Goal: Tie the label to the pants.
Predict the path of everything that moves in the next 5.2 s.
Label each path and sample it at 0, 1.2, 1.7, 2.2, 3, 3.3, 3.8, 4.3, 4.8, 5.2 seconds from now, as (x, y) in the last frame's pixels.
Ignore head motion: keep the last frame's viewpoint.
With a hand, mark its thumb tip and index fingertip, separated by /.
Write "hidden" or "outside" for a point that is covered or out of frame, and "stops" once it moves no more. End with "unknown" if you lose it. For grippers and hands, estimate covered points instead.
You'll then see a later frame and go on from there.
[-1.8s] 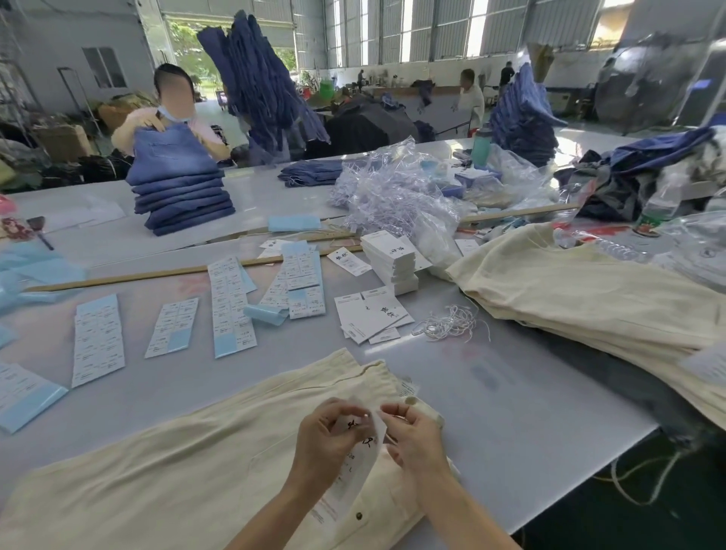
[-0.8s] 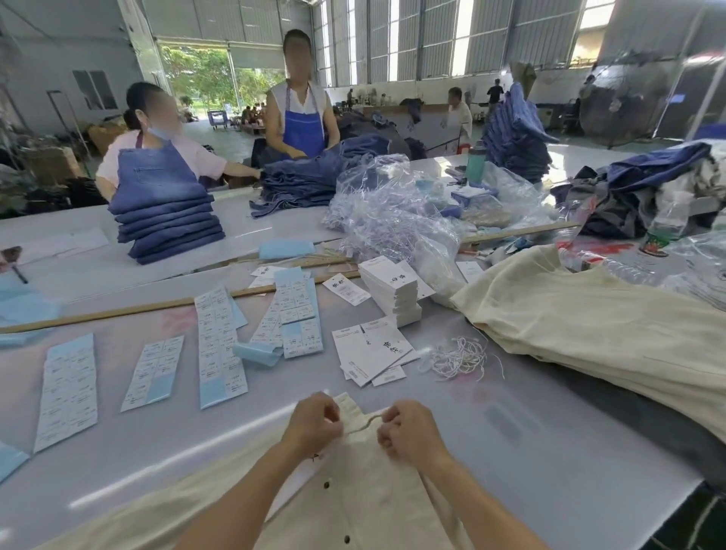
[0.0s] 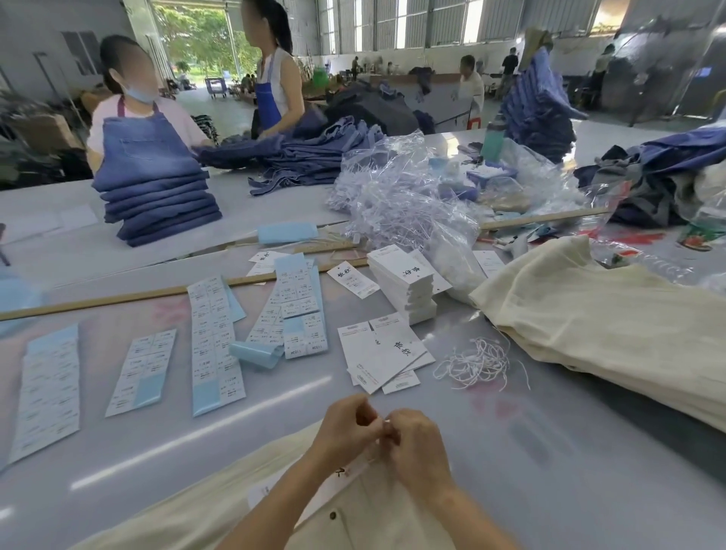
cream pants: (318, 510) (331, 518) stops
white hang tag: (323, 485) (326, 478) (333, 476) (338, 477) (341, 476) stops
white tag string: (385, 425) (361, 414) (367, 395) (374, 400) (374, 403) (372, 405) (372, 404) (371, 410) stops
left hand: (379, 422)/(373, 424) (363, 408)/(355, 410) (362, 397)/(367, 399) (370, 403)/(370, 403) (371, 400)/(373, 406) (371, 401)/(371, 407) (372, 406)/(365, 406) (369, 413)/(360, 413) (366, 420)/(357, 420) (367, 410)/(356, 415)
right hand: (389, 432)/(386, 438) (363, 414)/(363, 410) (374, 398)/(371, 392) (376, 399)/(373, 394) (376, 395)/(373, 403) (376, 396)/(372, 403) (373, 402)/(371, 406) (373, 406)/(370, 413) (372, 413)/(369, 420) (368, 407)/(366, 413)

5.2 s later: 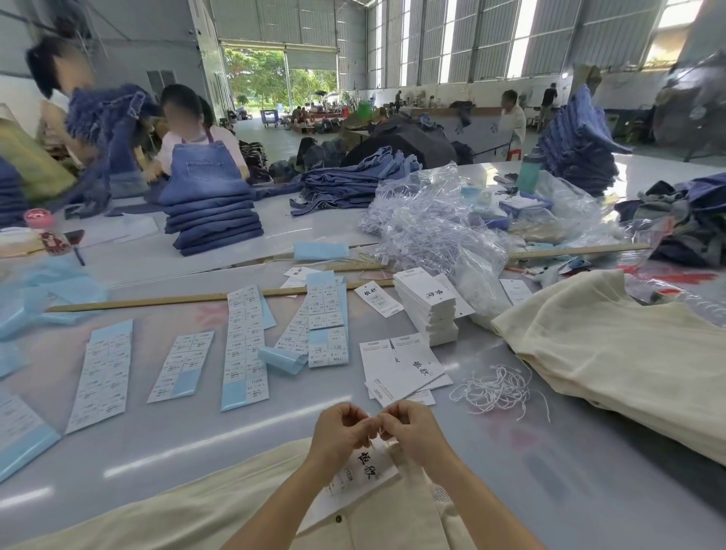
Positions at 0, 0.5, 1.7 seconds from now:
cream pants: (335, 522) (335, 522) outside
white hang tag: (352, 481) (332, 467) (302, 482)
left hand: (379, 421)/(369, 425) (337, 445)/(331, 433) outside
right hand: (381, 419)/(378, 423) (403, 423)/(391, 413) (378, 485)/(395, 458)

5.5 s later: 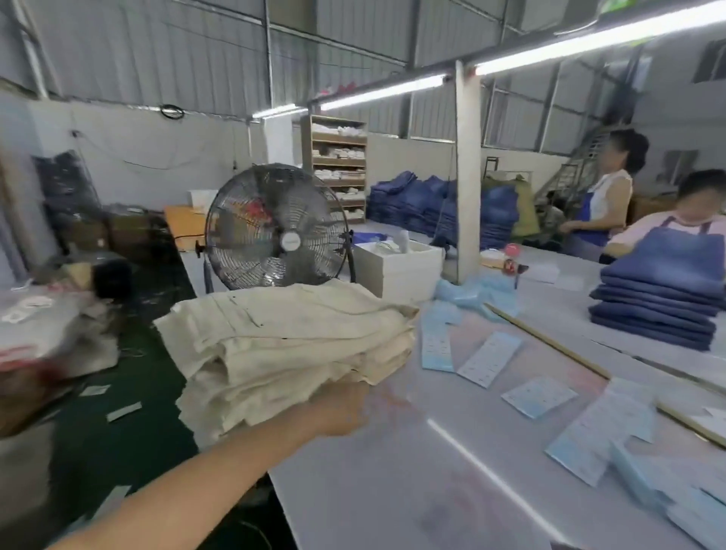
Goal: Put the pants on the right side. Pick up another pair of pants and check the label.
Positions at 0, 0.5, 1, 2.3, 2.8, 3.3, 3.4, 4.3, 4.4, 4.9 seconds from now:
cream pants: (284, 318) (283, 301) (309, 299) hidden hidden outside outside outside outside outside
left hand: (377, 422)/(383, 398) (299, 339)/(303, 329) (294, 320)/(305, 312) unknown

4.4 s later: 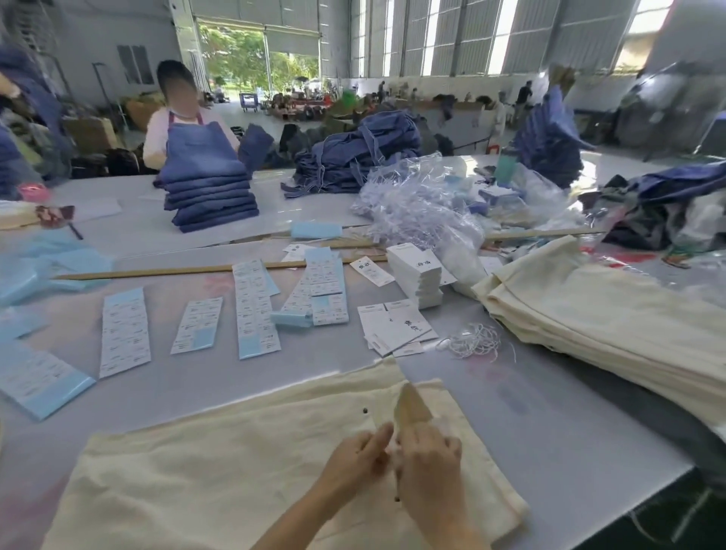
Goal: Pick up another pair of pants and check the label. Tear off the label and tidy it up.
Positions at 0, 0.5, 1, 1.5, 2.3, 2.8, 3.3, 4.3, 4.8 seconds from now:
cream pants: (295, 471) (292, 456) (296, 458) (297, 457) (291, 457) (333, 363) stops
left hand: (395, 425)/(387, 456) (381, 432)/(393, 444) (417, 444)/(406, 448) (393, 471)/(403, 460) (384, 413)/(409, 432) (265, 430)/(235, 394) (144, 468)/(135, 446) (194, 359)/(192, 355) (211, 372)/(211, 377)
right hand: (413, 452)/(410, 451) (440, 442)/(447, 431) (402, 452)/(407, 433) (420, 445)/(412, 441) (439, 432)/(448, 439) (362, 376)/(375, 397) (362, 391)/(361, 377) (244, 425)/(253, 394) (240, 428)/(261, 397)

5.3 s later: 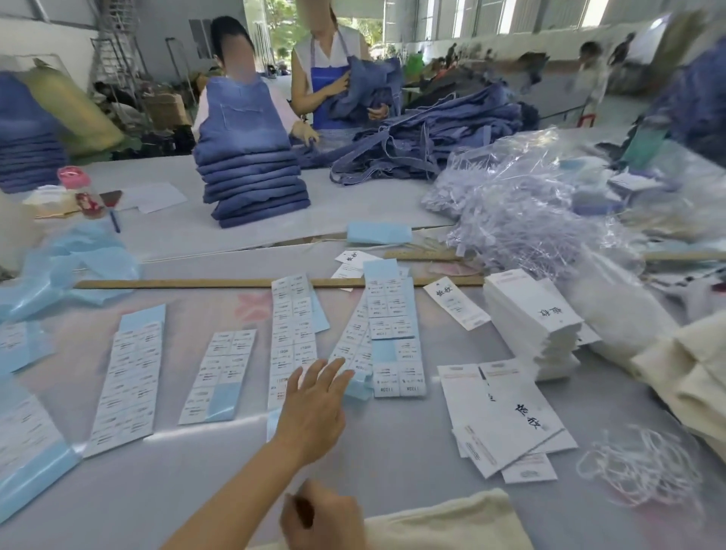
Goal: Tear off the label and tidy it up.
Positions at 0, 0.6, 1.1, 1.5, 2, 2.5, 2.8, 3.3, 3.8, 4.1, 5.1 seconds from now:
blue sticker strip with curled end: (354, 349) (351, 364) (358, 378) (360, 378) (361, 368) (359, 367) (359, 368) (359, 364) (358, 366) (359, 362) (350, 374)
small white sticker: hidden hidden hidden hidden hidden hidden hidden (353, 372) (365, 373) (359, 372) (417, 276)
left hand: (339, 405)/(351, 368) (348, 419)/(353, 396) (367, 474)/(365, 446) (376, 434)/(372, 426) (356, 396)/(339, 403) (349, 390)/(350, 377) (355, 386)/(355, 373) (360, 375)/(357, 372) (348, 373)/(354, 381) (348, 372)/(354, 375) (323, 379)/(312, 384)
right hand: (288, 495)/(297, 502) (406, 405)/(412, 383) (426, 413)/(423, 404) (423, 392)/(416, 387) (359, 379)/(348, 371) (345, 371)/(346, 366) (346, 367)/(349, 372) (358, 366)/(356, 377) (369, 359)/(348, 346) (376, 377)/(356, 379) (431, 276)/(433, 278)

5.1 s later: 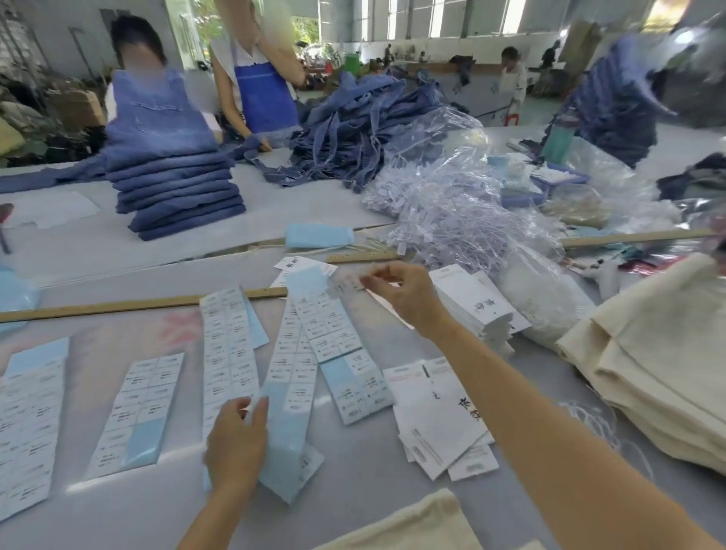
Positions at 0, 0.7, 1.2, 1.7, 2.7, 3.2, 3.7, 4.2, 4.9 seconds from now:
small white sticker: (349, 281) (449, 416) (446, 426) (452, 428) (455, 434) (463, 419) (435, 439) (444, 471) outside
white hang tag: (451, 425) (451, 425) (451, 425) (459, 430) (465, 427) (468, 410) (439, 435) (446, 468) outside
white tag string: hidden hidden hidden hidden hidden hidden hidden (558, 377) outside
left hand: (259, 401)/(248, 407) (414, 424)/(420, 413) (415, 418)/(419, 408) (448, 420)/(438, 425) (436, 405)/(441, 424) (471, 412)/(460, 407) (434, 391)/(427, 401) (445, 408)/(451, 427) outside
right hand: (363, 280)/(367, 281) (464, 406)/(469, 406) (463, 413)/(477, 407) (455, 416)/(471, 405) (504, 402)/(500, 408) (458, 379)/(447, 390) (546, 384)/(546, 394) (552, 375)/(558, 393) outside

